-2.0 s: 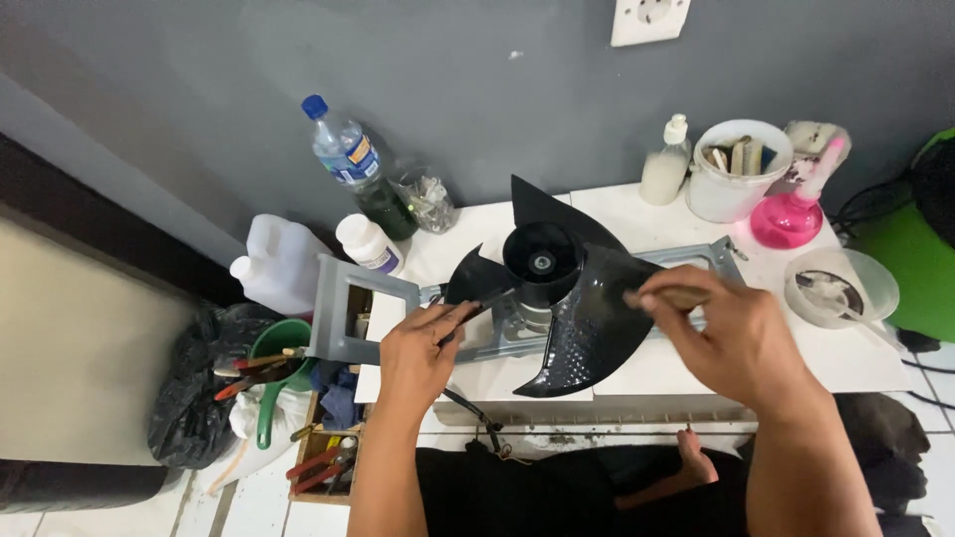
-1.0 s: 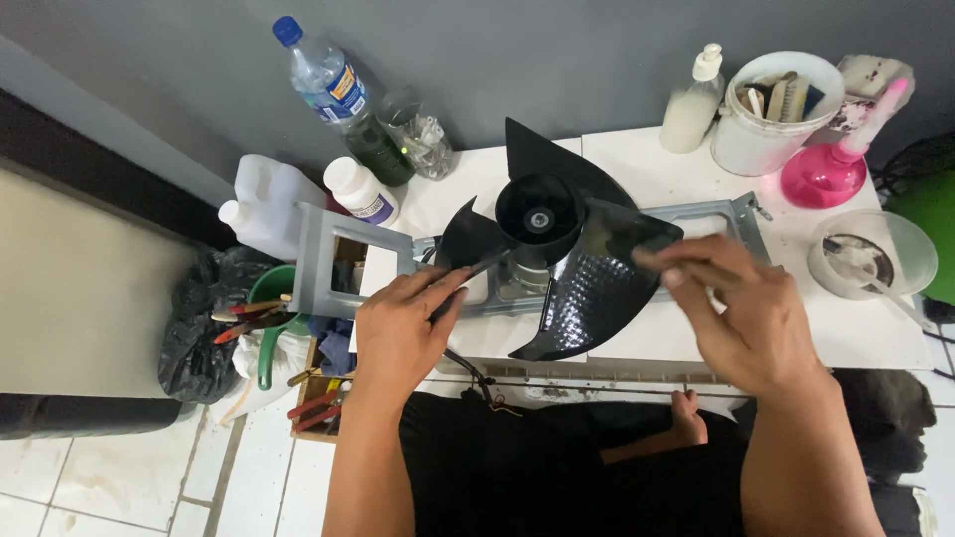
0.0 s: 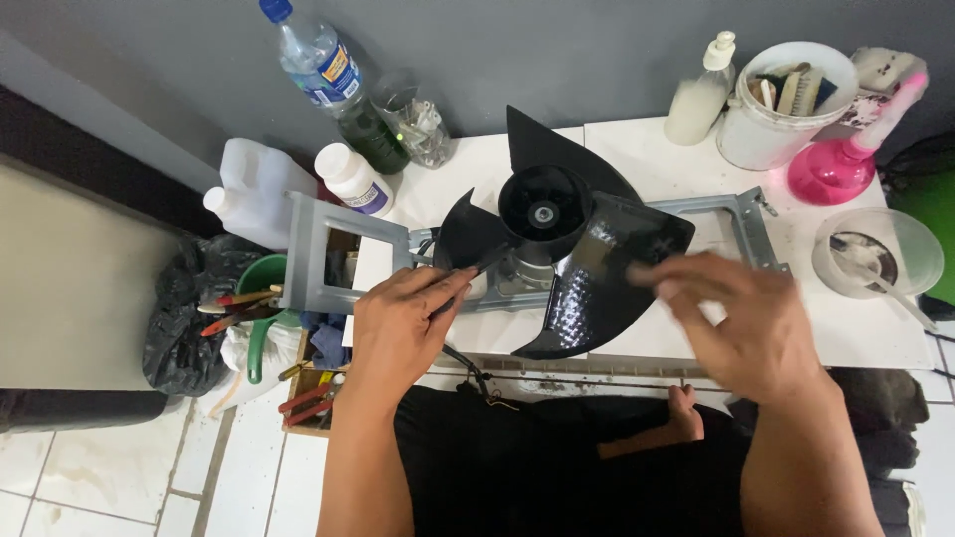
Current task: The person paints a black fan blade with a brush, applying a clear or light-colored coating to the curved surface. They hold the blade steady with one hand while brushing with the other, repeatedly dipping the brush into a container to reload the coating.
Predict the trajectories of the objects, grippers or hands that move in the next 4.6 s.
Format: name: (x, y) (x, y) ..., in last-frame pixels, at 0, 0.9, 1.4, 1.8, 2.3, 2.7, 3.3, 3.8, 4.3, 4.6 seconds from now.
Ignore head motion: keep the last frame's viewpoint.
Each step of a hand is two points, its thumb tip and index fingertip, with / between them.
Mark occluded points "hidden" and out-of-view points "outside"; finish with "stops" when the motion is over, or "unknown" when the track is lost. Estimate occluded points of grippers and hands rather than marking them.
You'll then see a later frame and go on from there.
wooden-handled paintbrush: (660, 279) (682, 301) (740, 267) (734, 291) (714, 258) (713, 290) (605, 348) (631, 344) (653, 344) (756, 251)
left hand: (460, 288)/(475, 269) (460, 287)/(470, 268) (460, 285)/(470, 268) (457, 287)/(470, 270) (461, 290)/(473, 271) (463, 288)/(473, 271) (469, 294)/(479, 274) (457, 285)/(469, 267) (457, 266)/(452, 219) (596, 365)/(583, 293)
right hand: (664, 285)/(648, 272) (695, 316)/(676, 304) (765, 266)/(739, 263) (754, 299)/(734, 296) (734, 260)/(717, 257) (737, 280)/(716, 283) (609, 359)/(598, 350) (642, 350)/(628, 343) (670, 350)/(646, 341) (798, 262)/(789, 260)

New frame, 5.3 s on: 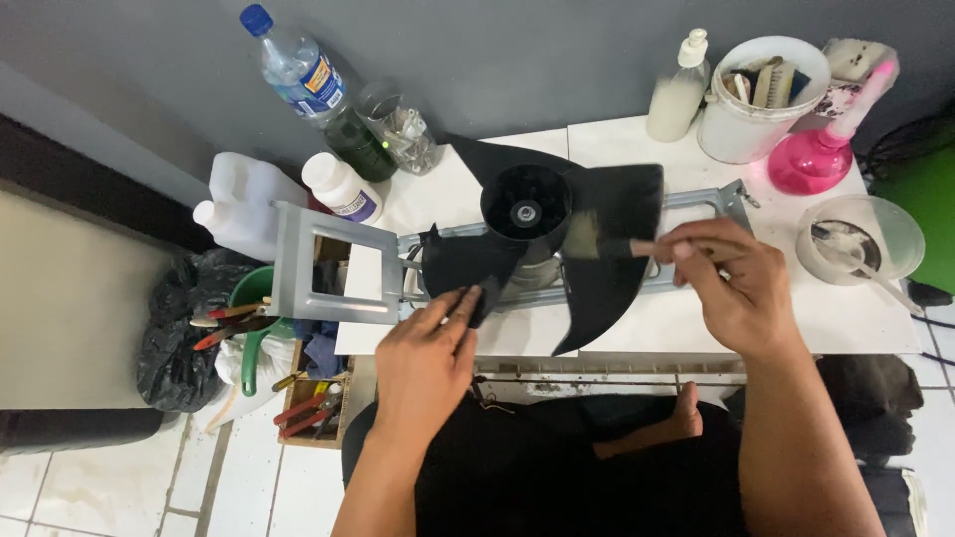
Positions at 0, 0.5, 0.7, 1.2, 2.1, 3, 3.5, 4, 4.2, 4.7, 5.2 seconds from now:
wooden-handled paintbrush: (651, 249) (694, 241) (731, 224) (742, 231) (729, 246) (643, 304) (622, 324) (648, 246) (688, 231) (629, 262) (577, 280)
left hand: (469, 331)/(476, 289) (440, 311)/(456, 277) (439, 311)/(455, 275) (437, 311)/(454, 273) (439, 313)/(455, 275) (443, 313)/(458, 277) (441, 311)/(457, 275) (442, 314)/(460, 277) (438, 309)/(453, 272) (439, 307)/(458, 276) (445, 312)/(465, 283)
right hand: (680, 244)/(665, 249) (729, 248)/(711, 254) (761, 226)/(749, 227) (779, 235)/(763, 270) (758, 241)/(744, 245) (656, 304)/(645, 302) (632, 322)/(618, 322) (663, 259)/(649, 242) (711, 237)/(699, 231) (640, 268)/(626, 262) (598, 304)/(589, 297)

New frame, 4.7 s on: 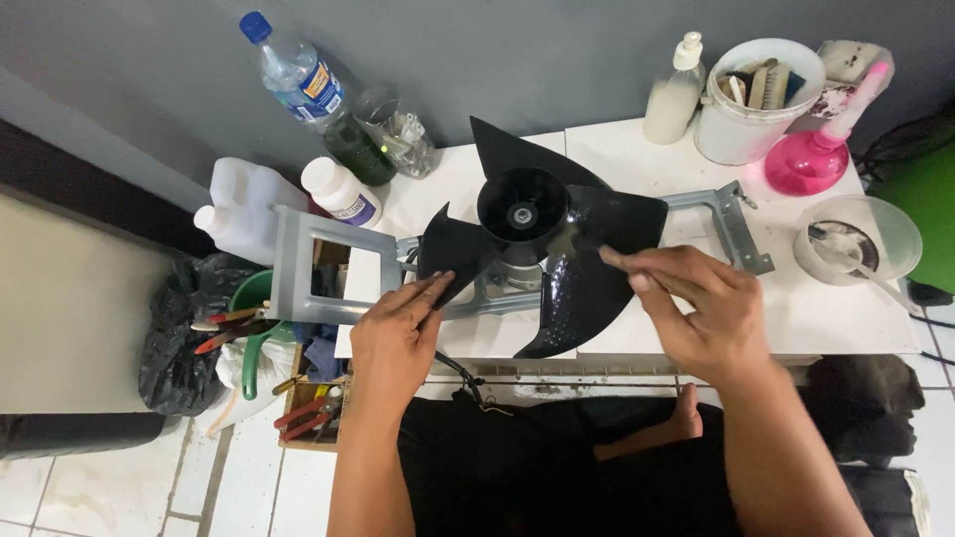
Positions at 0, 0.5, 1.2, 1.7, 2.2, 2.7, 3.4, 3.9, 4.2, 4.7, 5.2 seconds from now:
wooden-handled paintbrush: (621, 261) (570, 279) (633, 243) (602, 284) (609, 302) (708, 264) (632, 244) (613, 267) (578, 279) (644, 250) (644, 255)
left hand: (435, 308)/(453, 277) (441, 312)/(460, 284) (444, 314)/(461, 284) (431, 303)/(449, 272) (576, 372)/(544, 323) (539, 369)/(496, 356) (465, 321)/(470, 290) (448, 313)/(459, 287) (450, 312)/(463, 287) (447, 314)/(456, 283) (448, 313)/(455, 283)
right hand: (632, 267)/(619, 261) (591, 303)/(582, 296) (640, 263)/(628, 251) (611, 286)/(600, 287) (625, 307)/(619, 298) (755, 276)/(726, 292) (652, 253)/(642, 246) (625, 271)/(613, 268) (595, 288)/(577, 282) (669, 261)/(659, 266) (663, 256)/(652, 252)

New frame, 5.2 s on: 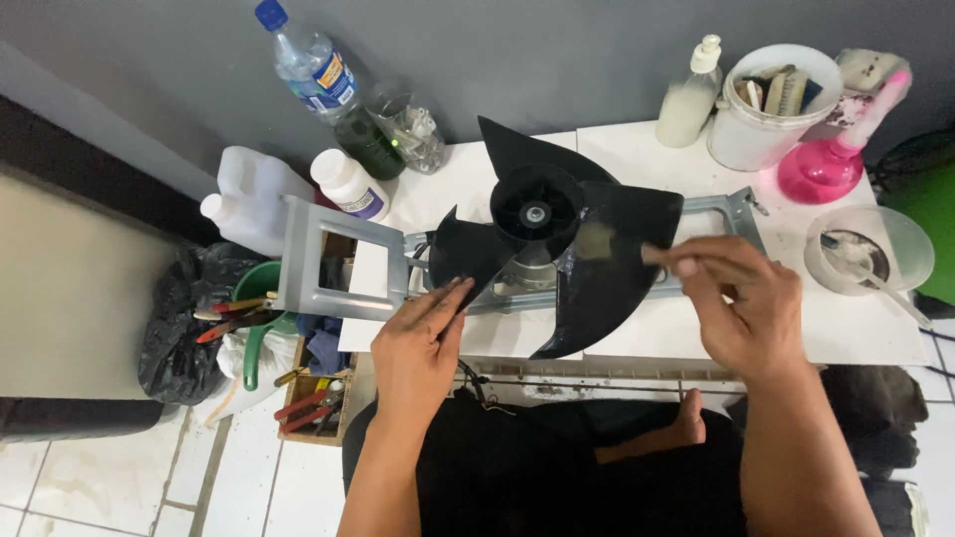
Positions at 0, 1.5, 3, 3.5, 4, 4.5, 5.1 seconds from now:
wooden-handled paintbrush: (662, 258) (698, 287) (668, 256) (654, 255) (644, 247) (661, 258) (659, 310)
left hand: (460, 310)/(468, 280) (448, 305)/(460, 276) (453, 309)/(467, 278) (457, 306)/(474, 283) (458, 307)/(475, 282) (445, 297)/(461, 273) (598, 377)/(558, 313)
right hand: (683, 259)/(671, 255) (735, 287)/(722, 294) (692, 259)/(680, 259) (668, 255)/(649, 250) (653, 255)/(635, 249) (681, 260)/(660, 261) (691, 318)/(665, 308)

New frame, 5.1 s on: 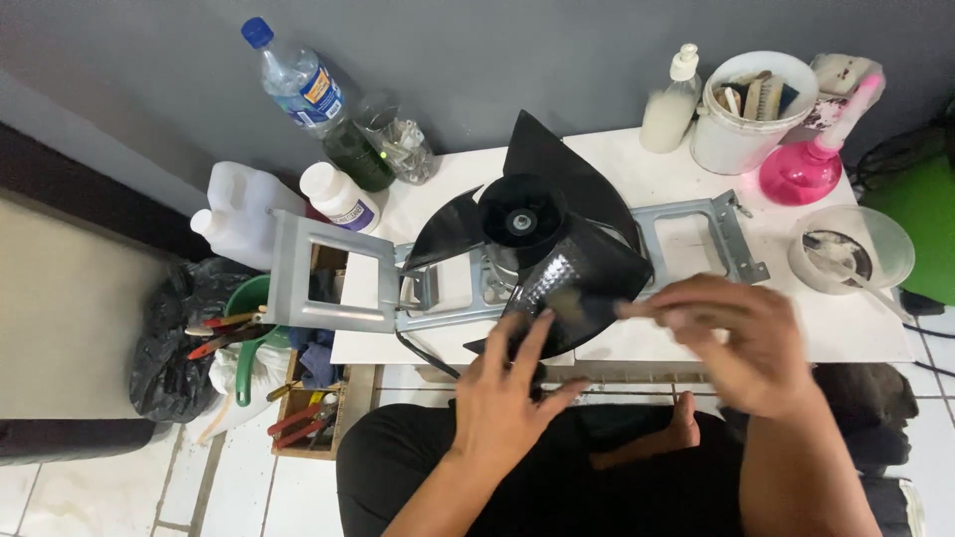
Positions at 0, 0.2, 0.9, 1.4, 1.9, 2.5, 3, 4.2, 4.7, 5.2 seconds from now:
wooden-handled paintbrush: (642, 310) (703, 268) (684, 251) (656, 227) (668, 234) (713, 244) (736, 236) (595, 344) (630, 300) (640, 253)
left hand: (587, 380)/(546, 316) (567, 361)/(547, 315) (583, 359)/(541, 304) (473, 332)/(476, 299) (453, 319)/(457, 290) stops
right hand: (672, 317)/(648, 309) (736, 274)/(728, 264) (715, 256)/(704, 245) (682, 237)/(671, 233) (696, 245)/(676, 251) (743, 253)/(720, 243) (774, 240)/(751, 237) (608, 346)/(587, 349) (644, 298)/(626, 297) (657, 260)/(642, 252)

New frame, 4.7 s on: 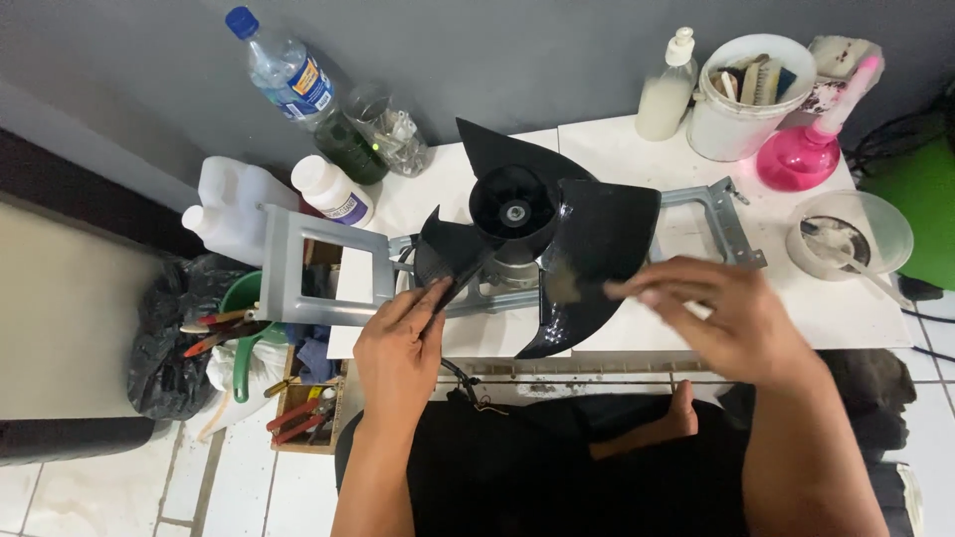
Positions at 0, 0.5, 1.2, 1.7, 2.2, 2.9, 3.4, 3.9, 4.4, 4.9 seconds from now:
wooden-handled paintbrush: (624, 289) (633, 242) (642, 291) (698, 263) (644, 251) (662, 233) (693, 221) (657, 286) (630, 298) (615, 317)
left hand: (438, 310)/(448, 286) (441, 309)/(451, 285) (416, 291)/(395, 250) (569, 357)/(542, 303) (518, 350)/(483, 301) (445, 320)/(451, 290) stops
right hand: (638, 287)/(620, 286) (651, 248)/(636, 240) (660, 299)/(646, 287) (758, 266)/(735, 259) (677, 254)/(664, 250) (690, 242)/(672, 241) (716, 229)/(700, 233) (684, 273)/(672, 290) (652, 300)/(632, 304) (637, 315)/(613, 311)

